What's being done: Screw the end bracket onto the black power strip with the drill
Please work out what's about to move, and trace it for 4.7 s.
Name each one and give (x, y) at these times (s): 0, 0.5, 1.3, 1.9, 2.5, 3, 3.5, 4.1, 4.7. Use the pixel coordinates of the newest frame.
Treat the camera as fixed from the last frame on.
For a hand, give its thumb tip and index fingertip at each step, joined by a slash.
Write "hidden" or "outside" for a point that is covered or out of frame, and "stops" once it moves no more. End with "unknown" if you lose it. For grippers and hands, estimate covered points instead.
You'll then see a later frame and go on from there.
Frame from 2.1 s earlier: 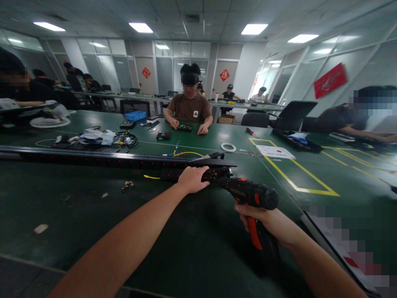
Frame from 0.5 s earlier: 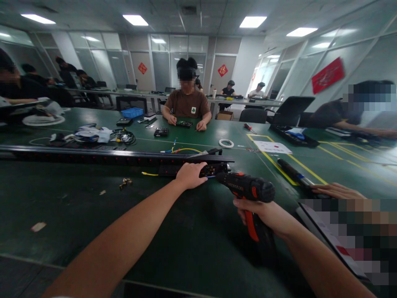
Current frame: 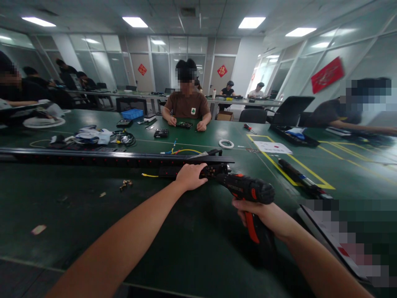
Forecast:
right hand: (232, 202)/(237, 210) (232, 202)/(240, 213) (233, 202)/(240, 212) (233, 201)/(239, 211) (233, 201)/(236, 208) (233, 201)/(239, 212) (233, 201)/(237, 208) (233, 202)/(239, 211) (231, 201)/(233, 203)

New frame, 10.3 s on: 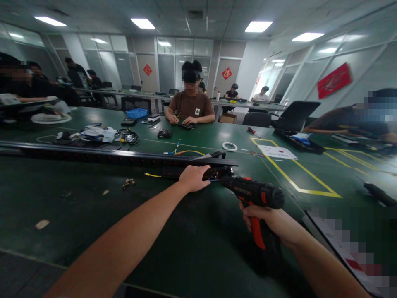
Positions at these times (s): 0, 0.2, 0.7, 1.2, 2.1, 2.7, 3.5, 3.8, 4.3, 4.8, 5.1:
right hand: (243, 212)/(244, 213) (242, 211)/(240, 210) (239, 208)/(236, 206) (242, 209)/(236, 207) (241, 212)/(241, 211) (242, 212)/(242, 212) (242, 212)/(239, 210) (241, 212)/(239, 209) (241, 212)/(239, 209) (241, 211)/(240, 211) (241, 212)/(241, 213)

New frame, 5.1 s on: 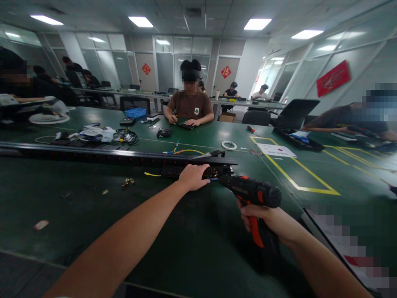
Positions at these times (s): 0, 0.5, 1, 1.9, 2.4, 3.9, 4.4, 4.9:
right hand: (240, 210)/(240, 211) (240, 209)/(241, 209) (240, 210)/(240, 210) (294, 212)/(287, 199) (247, 216)/(241, 208) (240, 210)/(239, 209) stops

